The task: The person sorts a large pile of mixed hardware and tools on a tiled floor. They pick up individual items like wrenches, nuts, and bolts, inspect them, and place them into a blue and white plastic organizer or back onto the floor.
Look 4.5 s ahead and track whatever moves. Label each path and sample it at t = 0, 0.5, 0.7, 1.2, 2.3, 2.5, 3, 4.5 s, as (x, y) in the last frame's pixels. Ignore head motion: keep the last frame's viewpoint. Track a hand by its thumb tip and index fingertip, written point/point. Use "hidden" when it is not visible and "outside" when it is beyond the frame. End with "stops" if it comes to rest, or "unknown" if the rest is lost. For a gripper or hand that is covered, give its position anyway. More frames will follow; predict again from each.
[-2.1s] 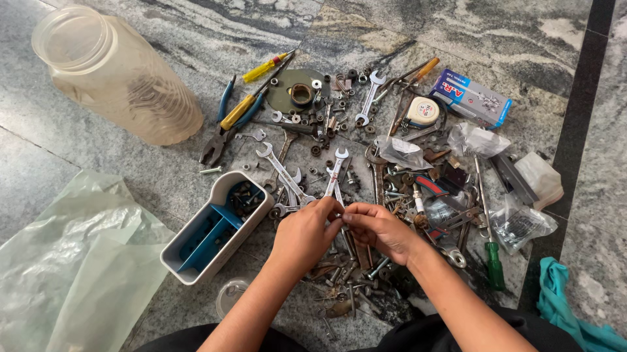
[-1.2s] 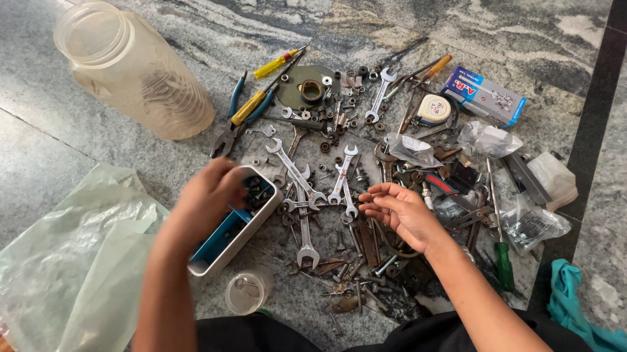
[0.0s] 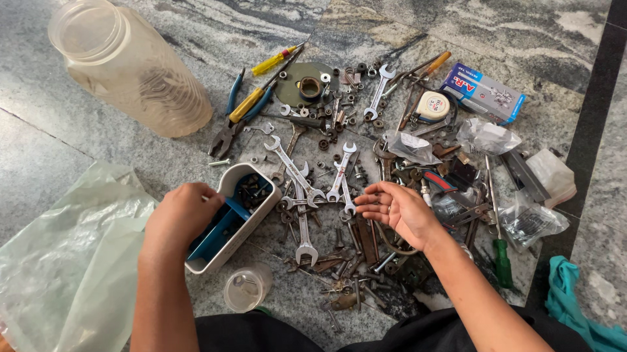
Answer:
left hand: (220, 201)/(213, 200) (322, 192)/(322, 183) (352, 218)/(345, 205) (350, 215)/(340, 207) (345, 214)/(338, 207) (346, 213)/(335, 210) (326, 210)/(315, 210) (227, 191)/(215, 203)
right hand: (386, 182)/(369, 192) (373, 191)/(360, 196) (359, 200)/(350, 209) (355, 203)/(343, 211) (368, 193)/(364, 203) (369, 190)/(368, 204) (372, 188)/(374, 203) (379, 185)/(367, 197)

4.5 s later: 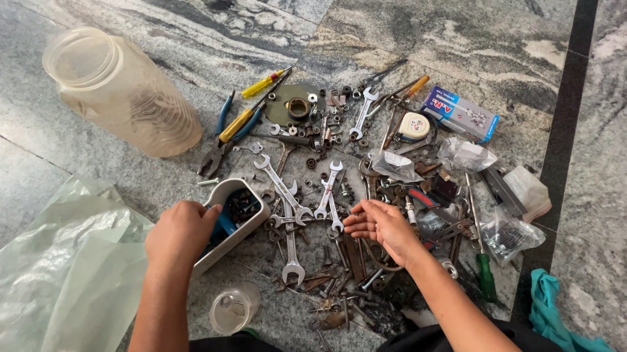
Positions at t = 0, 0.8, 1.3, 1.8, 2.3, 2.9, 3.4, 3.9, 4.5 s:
left hand: (219, 208)/(207, 220) (216, 205)/(204, 218) (271, 195)/(263, 209) (334, 238)/(332, 226) (334, 234)/(329, 227) (332, 234)/(325, 229) (333, 231)/(325, 230) (332, 231)/(325, 224) (328, 216)/(319, 228)
right hand: (367, 200)/(355, 212) (361, 204)/(350, 214) (355, 215)/(343, 212) (340, 225)/(333, 224) (335, 228)/(336, 237) (336, 223)/(337, 235) (340, 224)/(336, 236) (339, 222)/(335, 231) (350, 214)/(343, 224)

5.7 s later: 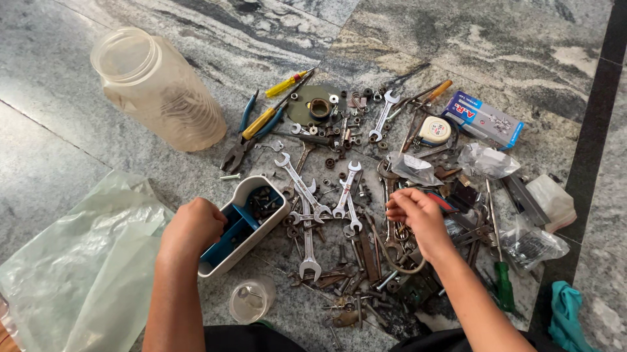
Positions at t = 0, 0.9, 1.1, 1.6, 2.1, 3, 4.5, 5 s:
small silver wrench: (351, 206) (351, 206) (351, 206) (360, 196) stops
left hand: (216, 227)/(224, 223) (331, 221)/(333, 215) (332, 234)/(336, 227) (326, 238)/(337, 232) (327, 241)/(337, 234) (352, 222)/(348, 223) (227, 219)/(219, 232) (297, 194)/(290, 200)
right hand: (400, 196)/(393, 198) (383, 218)/(368, 202) (372, 220)/(360, 208) (374, 221)/(368, 217) (354, 240)/(354, 231) (355, 224)/(354, 219) (386, 201)/(378, 197) (358, 234)/(358, 231)

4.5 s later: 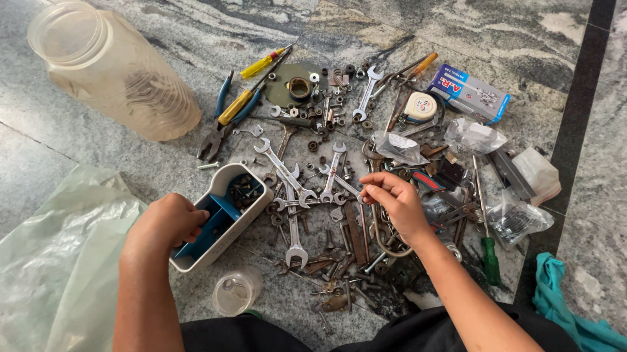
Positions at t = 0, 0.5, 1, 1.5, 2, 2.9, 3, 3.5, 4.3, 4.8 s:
left hand: (204, 216)/(196, 230) (276, 186)/(269, 191) (333, 222)/(327, 220) (337, 219)/(333, 209) (342, 220)/(329, 213) (193, 211)/(193, 207) (195, 219)/(198, 213) (197, 225)/(201, 217) (297, 190)/(295, 187) (344, 228)/(340, 223)
right hand: (370, 186)/(362, 183) (343, 222)/(343, 219) (344, 219)/(349, 215) (339, 215)/(336, 213) (346, 209)/(339, 214) (367, 193)/(358, 201) (368, 193)/(358, 201) (376, 184)/(366, 192) (373, 197)/(363, 191) (373, 199)/(367, 190)

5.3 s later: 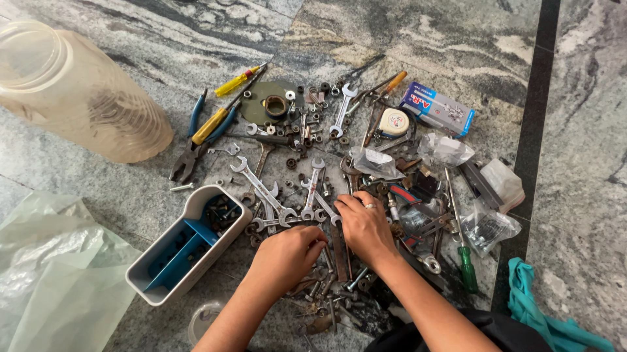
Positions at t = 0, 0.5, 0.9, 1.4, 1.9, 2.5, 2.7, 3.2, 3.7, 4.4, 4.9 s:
left hand: (322, 246)/(320, 242) (319, 239)/(315, 223) (316, 237)/(307, 232) (315, 231)/(304, 232) (315, 223)/(304, 228) (168, 244)/(160, 251) (166, 248)/(162, 251) (192, 207)/(186, 207) (284, 221)/(281, 217) (311, 237)/(303, 228) (317, 242)/(310, 239)
right hand: (345, 215)/(338, 203) (333, 221)/(324, 219) (331, 228)/(319, 227) (332, 226)/(320, 226) (362, 200)/(349, 201) (350, 206)/(341, 205) (351, 206)/(343, 205) (331, 223)/(330, 218) (323, 249)/(327, 239) (327, 225)/(328, 222) (332, 216)/(325, 215)

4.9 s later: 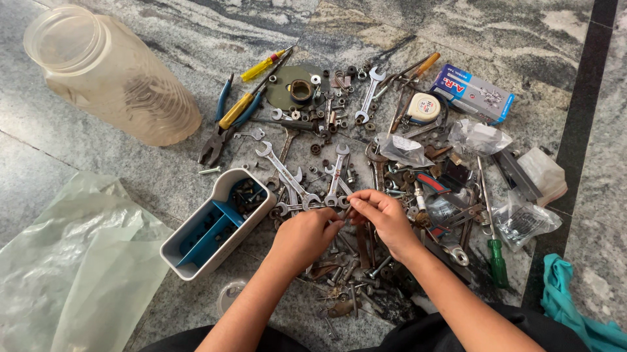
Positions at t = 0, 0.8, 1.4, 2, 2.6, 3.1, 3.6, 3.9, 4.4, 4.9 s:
silver wrench with red mark: (337, 175) (337, 175) (337, 175) (337, 175) (337, 175) (337, 175) (339, 176) (338, 176) (338, 181) (346, 205)
small silver wrench: (346, 189) (346, 189) (346, 189) (346, 189) (346, 189) (346, 189) (343, 212) (342, 209) (342, 220) (348, 220)
large silver wrench: (298, 227) (298, 227) (298, 227) (298, 227) (298, 227) (322, 231) (327, 241) (327, 243) (320, 253) (323, 262)
long bolt with washer: hidden hidden (330, 113) (330, 113) (330, 113) (330, 113) (330, 113) (330, 113) (332, 117) (330, 148)
left hand: (341, 226)/(334, 223) (298, 182)/(294, 198) (240, 187)/(232, 202) (247, 195)/(240, 199) (296, 177)/(285, 196) (323, 209)/(316, 196) (333, 222)/(330, 202) (336, 221)/(332, 204) (337, 217)/(334, 202) (337, 216)/(332, 203)
right hand: (357, 201)/(349, 200) (359, 200)/(355, 218) (359, 199)/(351, 213) (348, 215)/(344, 218) (329, 251)/(306, 248) (359, 202)/(362, 190) (369, 194)/(370, 184) (384, 186)/(398, 160) (328, 132)/(332, 109) (354, 163)/(354, 154)

